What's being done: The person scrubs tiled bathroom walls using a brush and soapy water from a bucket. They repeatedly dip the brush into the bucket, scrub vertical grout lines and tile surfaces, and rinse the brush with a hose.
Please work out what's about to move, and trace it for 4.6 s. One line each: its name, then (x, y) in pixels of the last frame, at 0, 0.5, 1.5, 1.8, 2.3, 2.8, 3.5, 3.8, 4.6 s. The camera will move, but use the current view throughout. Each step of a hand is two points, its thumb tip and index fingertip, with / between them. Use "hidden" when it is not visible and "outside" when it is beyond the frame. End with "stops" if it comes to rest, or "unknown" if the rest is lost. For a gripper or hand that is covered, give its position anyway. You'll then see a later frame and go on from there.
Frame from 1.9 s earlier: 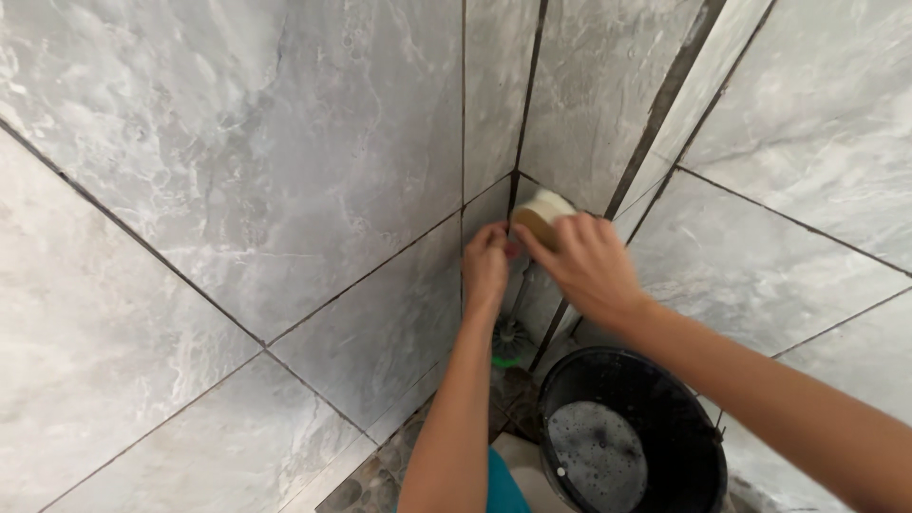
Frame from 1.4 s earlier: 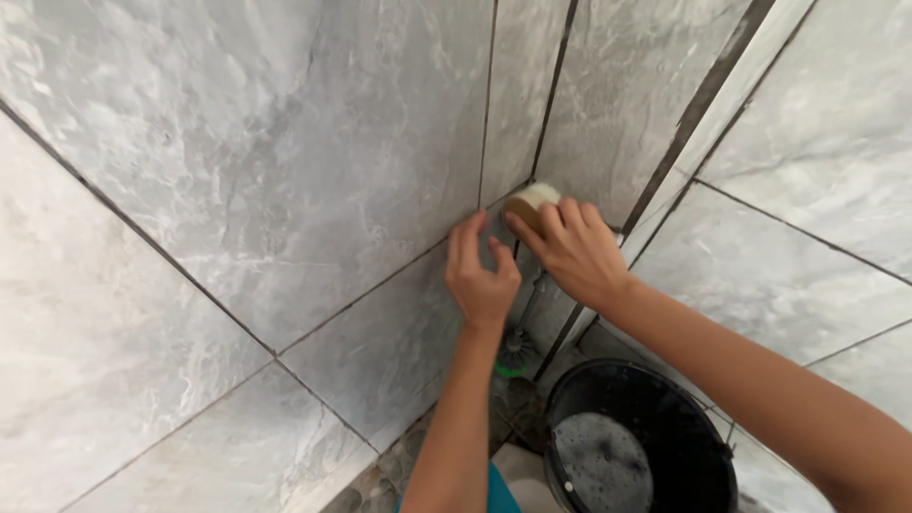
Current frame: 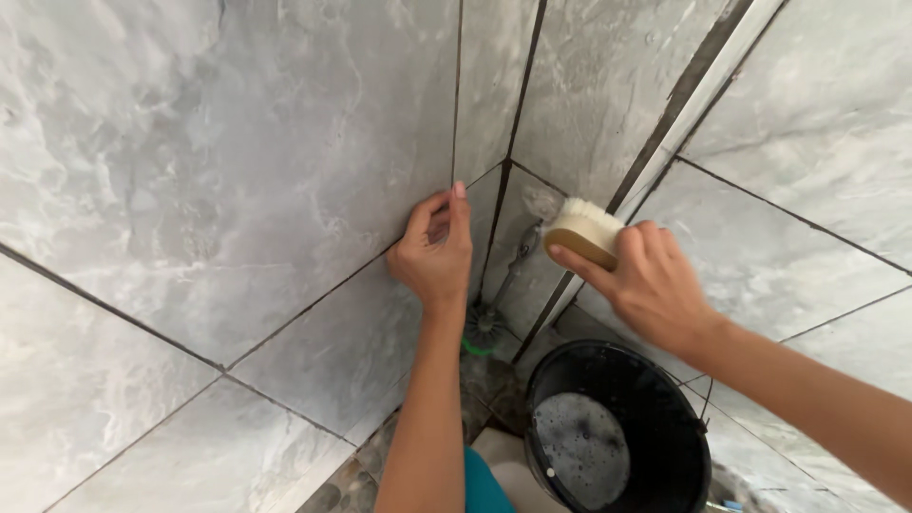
cream scrub brush with tan back: (584, 238) (577, 247) (556, 294) (574, 245) (553, 279) (528, 309) (497, 243) (497, 255) (591, 253)
left hand: (458, 185)/(450, 195) (458, 191)/(451, 194) (455, 210)/(451, 202) (454, 209)/(448, 201) (454, 207)/(449, 202) (456, 208)/(448, 199) (454, 211)/(446, 198) (456, 212)/(448, 201) (447, 203)/(443, 196)
right hand: (607, 262)/(544, 242) (593, 271)/(537, 247) (557, 316)/(526, 302) (579, 287)/(548, 263) (560, 297)/(525, 283) (546, 336)/(500, 310) (497, 270)/(476, 227) (500, 283)/(473, 242) (579, 275)/(587, 248)

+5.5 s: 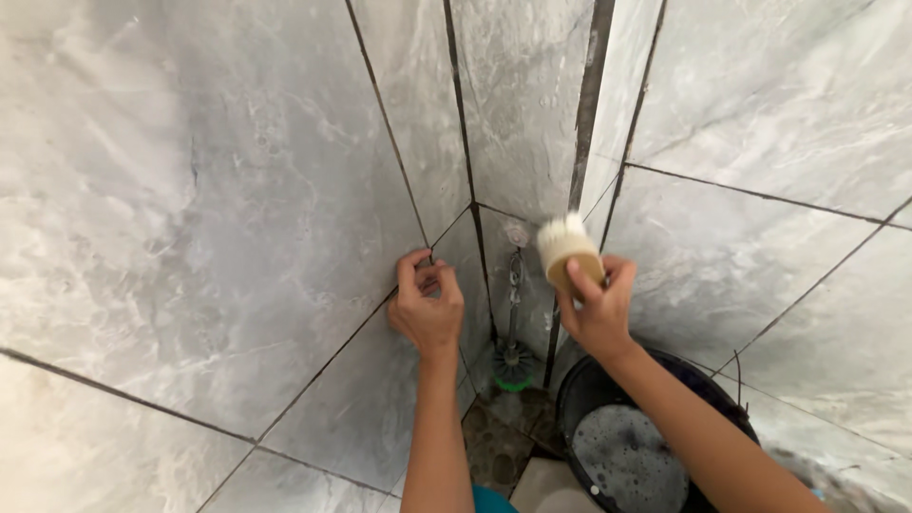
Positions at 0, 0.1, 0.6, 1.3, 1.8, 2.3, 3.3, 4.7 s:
cream scrub brush with tan back: (570, 256) (569, 279) (639, 400) (622, 428) (559, 314) (425, 219) (371, 125) (651, 400)
left hand: (438, 260)/(427, 252) (438, 259)/(427, 253) (440, 268)/(431, 262) (479, 296)/(472, 291) (458, 321)/(449, 313) (369, 380)/(353, 361) outside unknown
right hand: (561, 280)/(573, 257) (566, 304)/(569, 280) (639, 424)/(637, 374) (622, 459)/(610, 406) (554, 338)/(566, 276) (440, 243)/(417, 204) (373, 160)/(336, 115) (655, 420)/(623, 371)

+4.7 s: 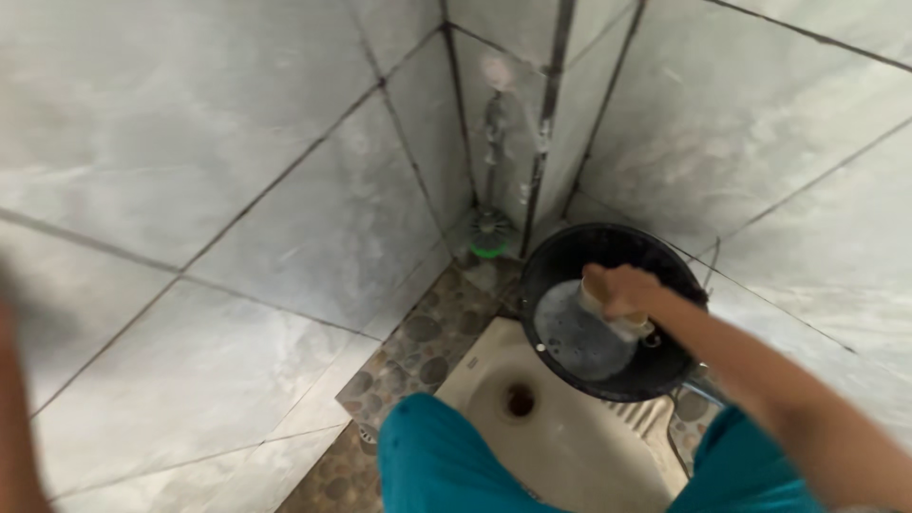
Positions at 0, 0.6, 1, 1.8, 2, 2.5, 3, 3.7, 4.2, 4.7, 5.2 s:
cream scrub brush with tan back: (610, 302) (588, 320) (531, 194) outside outside outside outside (320, 97) (273, 115) (288, 141) (419, 188)
right hand: (608, 320)/(591, 273) (576, 329)/(592, 291) (538, 216)/(550, 136) outside unknown

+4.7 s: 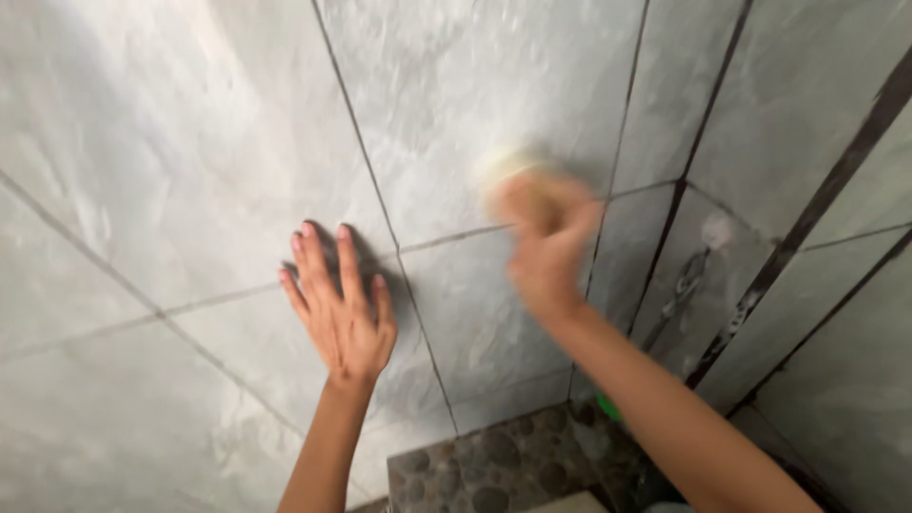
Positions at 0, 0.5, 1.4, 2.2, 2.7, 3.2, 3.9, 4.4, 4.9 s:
cream scrub brush with tan back: (522, 188) (593, 261) outside outside outside outside (723, 386) (468, 333) (450, 293)
left hand: (378, 277)/(340, 227) (374, 332)/(336, 273) (383, 326)/(337, 275) (389, 325)/(347, 274) (394, 336)/(396, 300) (399, 335)/(402, 298) (381, 325)/(369, 291) (336, 326)/(311, 298) (343, 333)/(324, 306)
right hand: (520, 199)/(552, 182) (603, 289)/(597, 243) outside outside/(662, 500) outside/(654, 496) outside/(640, 495) (735, 399)/(743, 326) (465, 365)/(428, 367) (435, 321)/(401, 327)

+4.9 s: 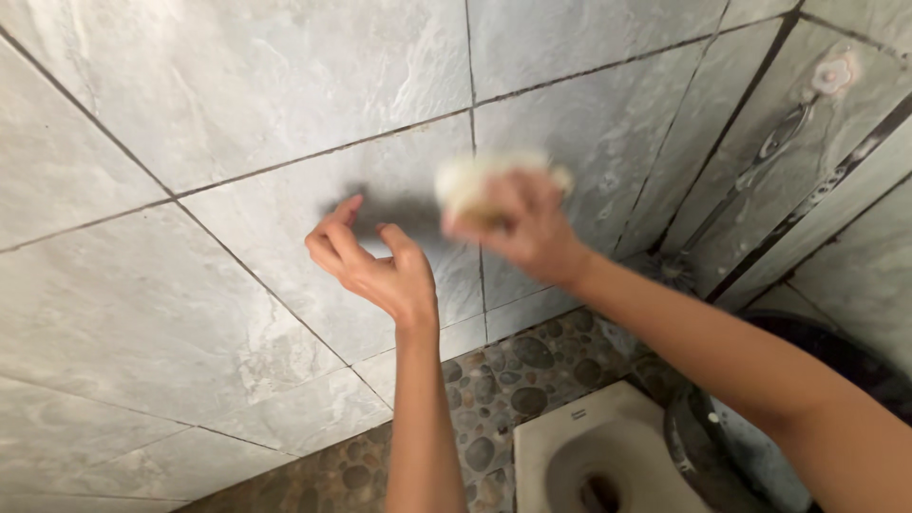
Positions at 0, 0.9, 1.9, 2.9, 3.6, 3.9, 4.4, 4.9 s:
cream scrub brush with tan back: (494, 188) (709, 145) (659, 160) (544, 207) (353, 184) (512, 62) (361, 86) outside
left hand: (383, 237)/(362, 206) (409, 213)/(351, 187) (418, 203)/(348, 184) (416, 215)/(349, 189) (266, 249)/(177, 251) (229, 246)/(126, 233) (288, 232)/(199, 204) (272, 220)/(168, 186)
right hand: (476, 223)/(446, 226) (675, 174)/(712, 134) (658, 180)/(660, 158) (530, 228)/(518, 223) (331, 234)/(298, 219) (518, 95)/(488, 62) (344, 127)/(355, 58) outside

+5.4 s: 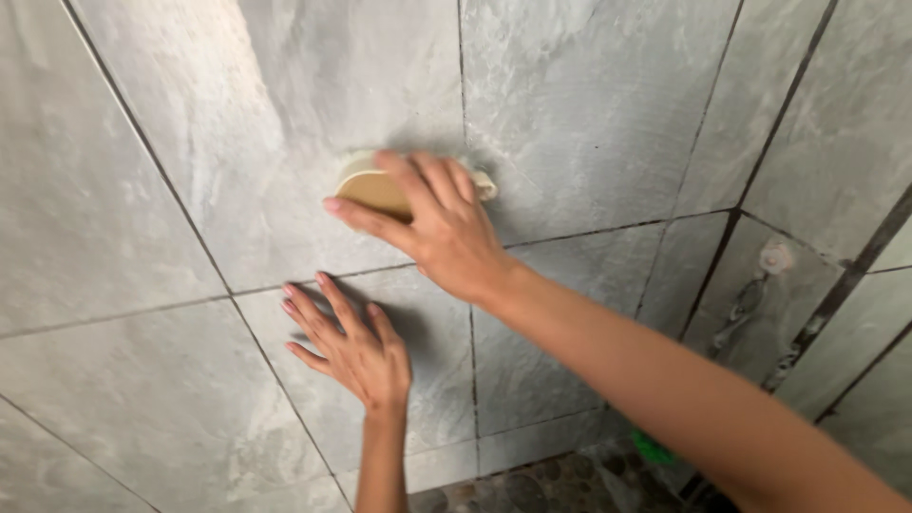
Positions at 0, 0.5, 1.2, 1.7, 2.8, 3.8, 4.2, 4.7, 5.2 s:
cream scrub brush with tan back: (396, 187) (776, 70) (581, 31) (612, 139) (441, 270) (355, 333) (530, 288) (427, 307) (422, 323)
left hand: (374, 307)/(318, 274) (375, 306)/(320, 271) (370, 312)/(310, 281) (376, 312)/(313, 280) (378, 317)/(317, 285) (250, 384)/(216, 346) (243, 378)/(184, 345) (241, 387)/(178, 355) (243, 384)/(183, 354)
right hand: (398, 202)/(329, 201) (747, 111)/(816, 43) (558, 72)/(565, 7) (623, 142)/(606, 149) (426, 289)/(418, 283) (334, 362)/(295, 353) (539, 304)/(517, 287) (423, 325)/(402, 319) (401, 354)/(380, 341)

